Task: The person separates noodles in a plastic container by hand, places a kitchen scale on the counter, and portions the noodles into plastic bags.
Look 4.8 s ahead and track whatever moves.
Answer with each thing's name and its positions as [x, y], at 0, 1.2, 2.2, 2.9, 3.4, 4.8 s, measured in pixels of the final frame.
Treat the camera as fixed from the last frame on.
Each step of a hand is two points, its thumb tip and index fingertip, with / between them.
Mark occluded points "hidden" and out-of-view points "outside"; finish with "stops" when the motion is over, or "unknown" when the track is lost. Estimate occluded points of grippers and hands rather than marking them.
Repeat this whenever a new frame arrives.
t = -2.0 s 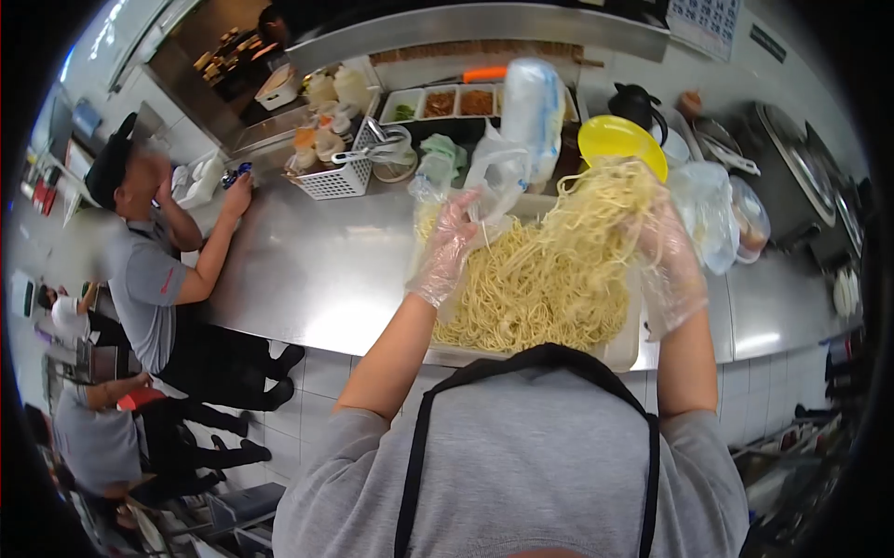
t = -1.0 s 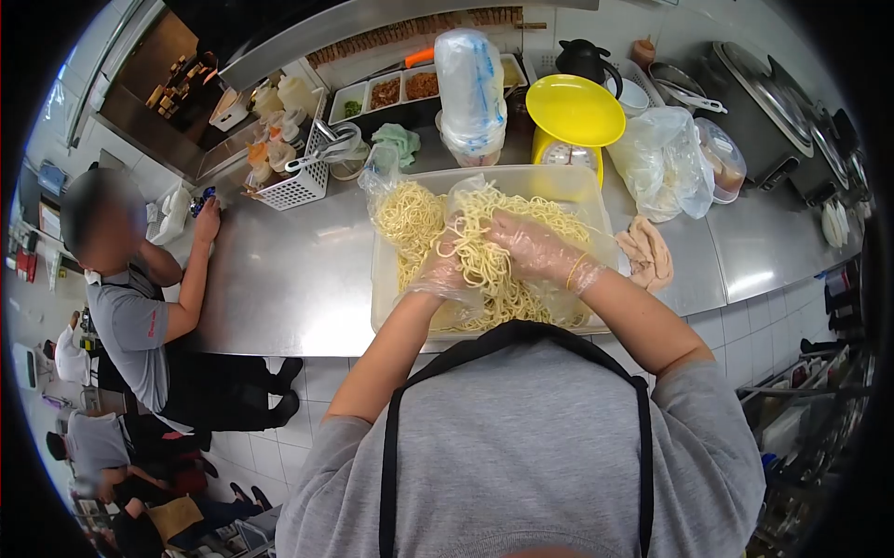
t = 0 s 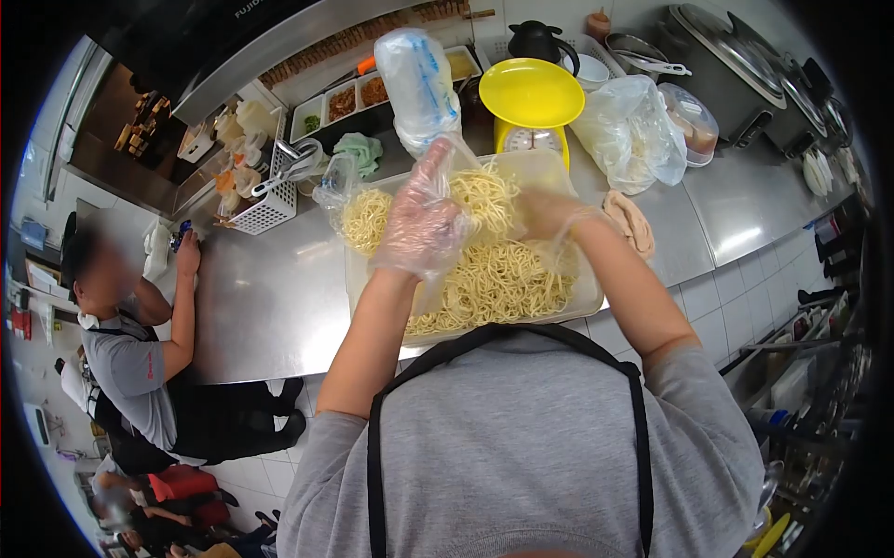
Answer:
clear plastic portion bag: [475, 202] [453, 225] [418, 223] [438, 210] [444, 193] [426, 217]
handful of yellow noodles: [483, 199] [466, 221] [418, 220] [439, 199] [434, 144] hidden
left hand: [462, 210]/[450, 149] [433, 254]/[430, 197] [415, 243]/[397, 186] [404, 231]/[382, 176] [413, 202]/[380, 116] [421, 214]/[413, 173]
right hand: [521, 240]/[513, 200] [506, 206]/[507, 194] [452, 241]/[421, 204] [493, 193]/[487, 185] [451, 62]/[425, 55] [424, 198]/[405, 181]

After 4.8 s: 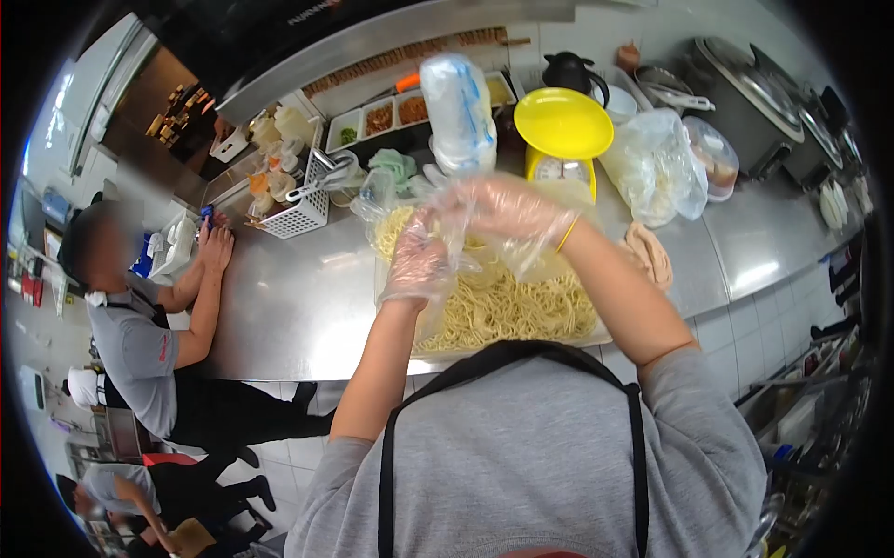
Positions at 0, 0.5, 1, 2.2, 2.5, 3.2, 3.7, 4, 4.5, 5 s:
clear plastic portion bag: [461, 237] [478, 240] [483, 234] [474, 231] stops
left hand: [456, 234]/[450, 194] [461, 221]/[467, 201] [475, 211]/[477, 187] [716, 304]/[725, 273] [721, 302]/[730, 271] [714, 292]/[721, 255] [719, 307]/[725, 272] [715, 314]/[722, 279] [752, 307]/[765, 272] [480, 190]/[468, 154]
right hand: [461, 218]/[444, 201] [468, 210]/[461, 207] [479, 237]/[471, 208] [469, 237]/[471, 201] [469, 238]/[475, 198] [465, 236]/[469, 195] [465, 234]/[470, 196] [467, 231]/[471, 196] [467, 232]/[468, 197] [479, 230]/[472, 196]

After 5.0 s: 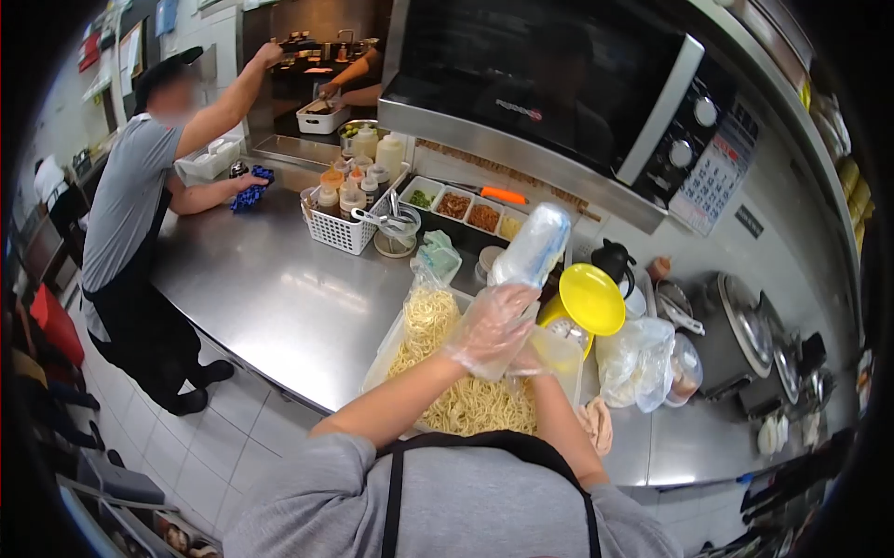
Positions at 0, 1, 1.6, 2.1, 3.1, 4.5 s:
clear plastic portion bag: [491, 343] [497, 347] [504, 352] [499, 352] [503, 347] [521, 352]
left hand: [531, 318]/[542, 290] [486, 325]/[502, 306] [480, 337]/[485, 335] [479, 347]/[485, 326] [480, 353]/[492, 322] [505, 350]/[519, 316]
right hand: [486, 343]/[495, 315] [514, 366]/[511, 346] [538, 359]/[549, 348] [537, 405]/[532, 388] [582, 368]/[575, 351] [524, 383]/[523, 363]

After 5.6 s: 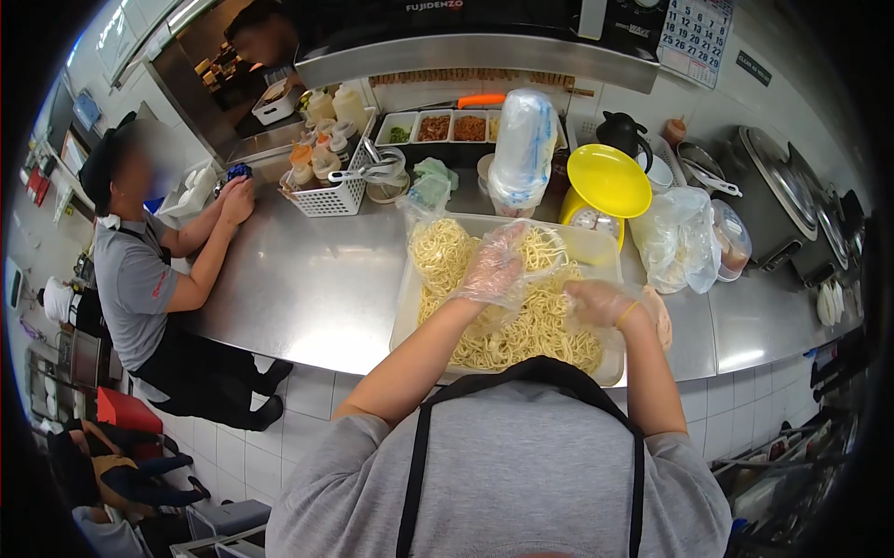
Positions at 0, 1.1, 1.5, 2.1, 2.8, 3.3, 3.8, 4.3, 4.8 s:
clear plastic portion bag: [539, 255] [529, 249] [532, 249] [531, 250] [524, 262] [542, 264] [532, 250] [516, 250] [516, 255]
handful of yellow noodles: hidden [634, 165] [648, 162] [619, 190] [525, 218] [650, 141] [604, 134] [552, 114] [520, 254]
left hand: [515, 260]/[521, 225] [515, 256]/[519, 223] [512, 255]/[519, 221] [512, 253]/[518, 218] [546, 287]/[544, 254] [542, 295]/[551, 269] [508, 251]/[507, 241] [487, 255]/[494, 228] [505, 251]/[499, 213]
right hand: [577, 316]/[566, 291] [680, 118]/[681, 64] [710, 68]/[706, 24] [647, 151]/[627, 102] [547, 211]/[522, 176] [678, 85]/[670, 34] [624, 37]/[612, 2] [537, 31]/[533, 14] [546, 224]/[525, 156]

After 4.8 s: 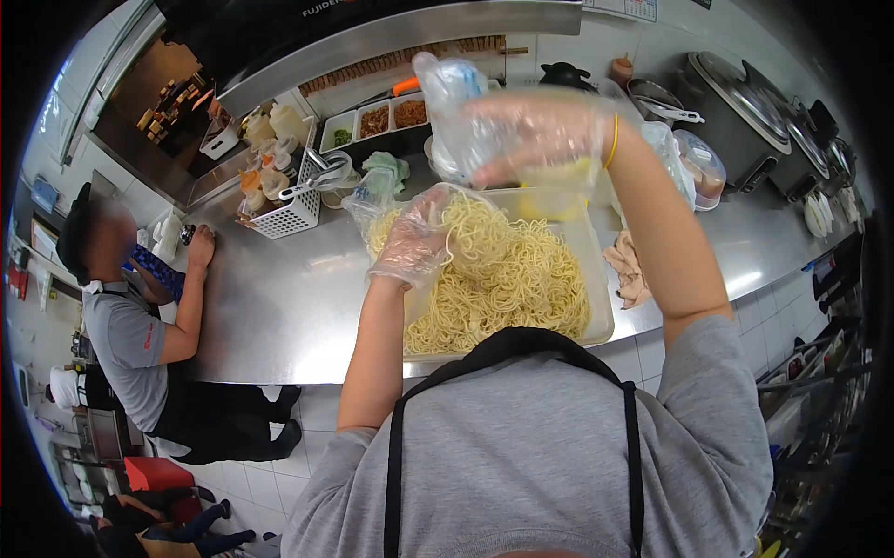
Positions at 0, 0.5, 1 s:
clear plastic portion bag: [472, 230] [480, 223] [450, 224]
handful of yellow noodles: [476, 227] [482, 217] [450, 215]
right hand: [486, 192]/[450, 128] [507, 218]/[499, 196] [475, 221]/[466, 160]

